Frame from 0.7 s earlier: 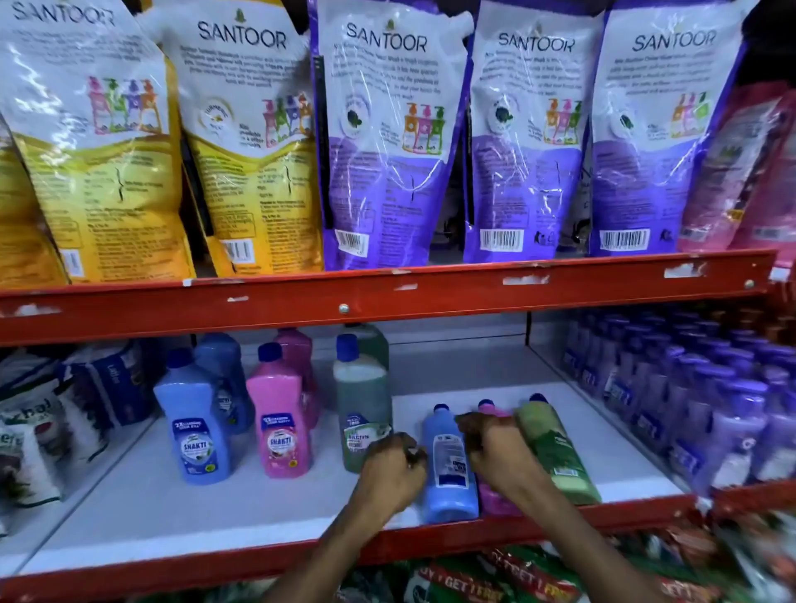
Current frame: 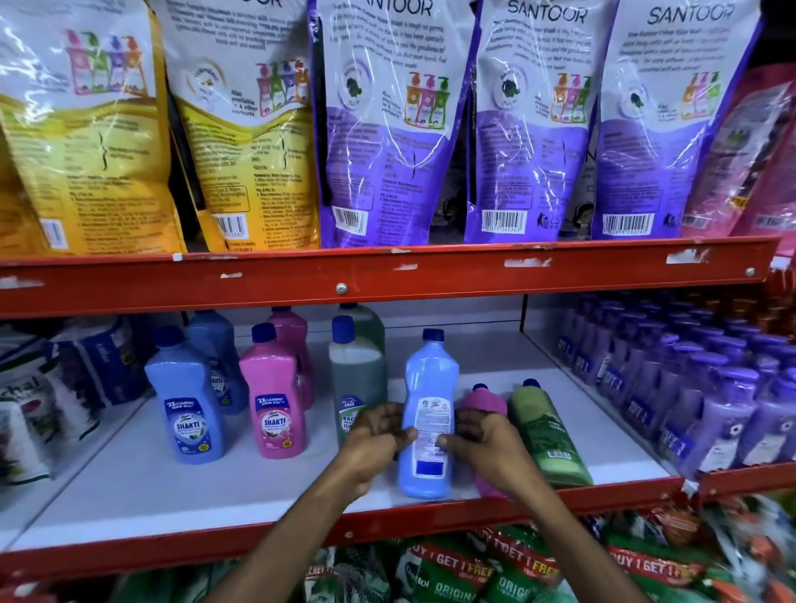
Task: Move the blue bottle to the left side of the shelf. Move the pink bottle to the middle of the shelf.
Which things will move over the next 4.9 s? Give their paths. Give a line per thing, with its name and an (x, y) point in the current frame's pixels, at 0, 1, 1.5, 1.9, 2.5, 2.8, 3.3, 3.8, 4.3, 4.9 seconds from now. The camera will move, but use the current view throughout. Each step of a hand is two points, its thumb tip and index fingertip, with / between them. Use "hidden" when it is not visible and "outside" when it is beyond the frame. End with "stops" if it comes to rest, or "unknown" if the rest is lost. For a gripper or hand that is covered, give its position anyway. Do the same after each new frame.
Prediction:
blue Shakti cleaner bottle: (428, 416) (165, 438) (164, 440) (158, 450) (151, 453) stops
pink Shakti cleaner bottle: (486, 433) (486, 433) (486, 433) (486, 433) (486, 433) (486, 433) (492, 437) (389, 406) (274, 423) (272, 429)
left hand: (413, 436)/(413, 422) (124, 475)/(144, 459) (149, 485)/(146, 452) (152, 496)/(134, 462) (316, 475)/(296, 407) (437, 448)/(422, 404) (499, 431)/(487, 445) (374, 435)/(379, 407) (261, 450)/(261, 425) (273, 470)/(251, 443)
right hand: (439, 449)/(439, 427) (198, 461)/(195, 442) (187, 483)/(180, 450) (174, 491)/(176, 460) (389, 428)/(404, 375) (494, 447)/(507, 413) (514, 457)/(509, 472) (402, 442)/(401, 416) (293, 447)/(288, 421) (290, 467)/(286, 432)

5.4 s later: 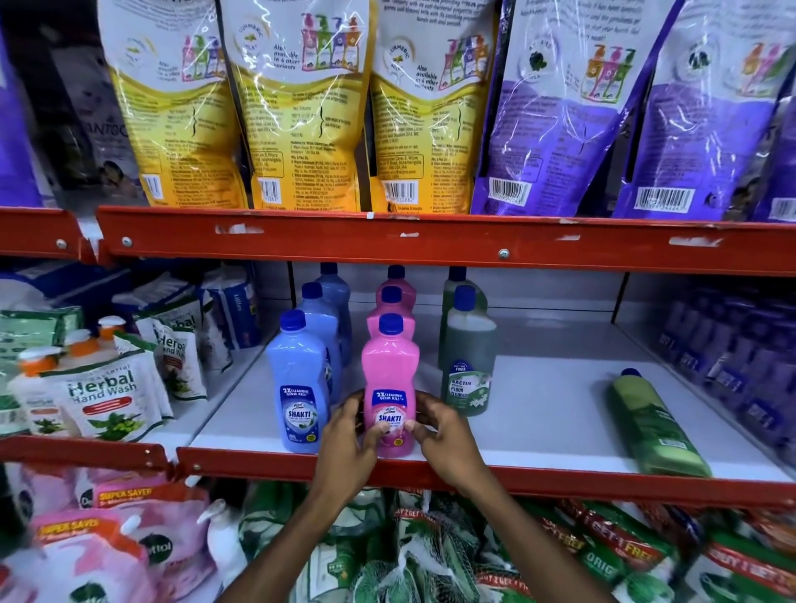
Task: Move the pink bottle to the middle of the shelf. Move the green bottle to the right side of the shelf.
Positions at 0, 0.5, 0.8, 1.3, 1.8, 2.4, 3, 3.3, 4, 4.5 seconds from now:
green floor cleaner bottle: (655, 424) (655, 424) (655, 424) (649, 416) (507, 383) (483, 385) (477, 389) stops
left hand: (386, 423)/(370, 397) (511, 442)/(490, 377) (610, 429)/(582, 378) (645, 433)/(639, 426) (482, 425)/(478, 378) (466, 427)/(462, 408) (485, 425)/(455, 396) (463, 439)/(440, 407) (422, 432)/(364, 394) (413, 436)/(352, 394)
right hand: (404, 425)/(400, 396) (569, 413)/(579, 363) (656, 426)/(667, 390) (671, 428)/(665, 433) (526, 414)/(537, 385) (489, 428)/(494, 389) (501, 421)/(488, 387) (498, 429)/(513, 386) (438, 430)/(488, 402) (440, 428)/(510, 391)

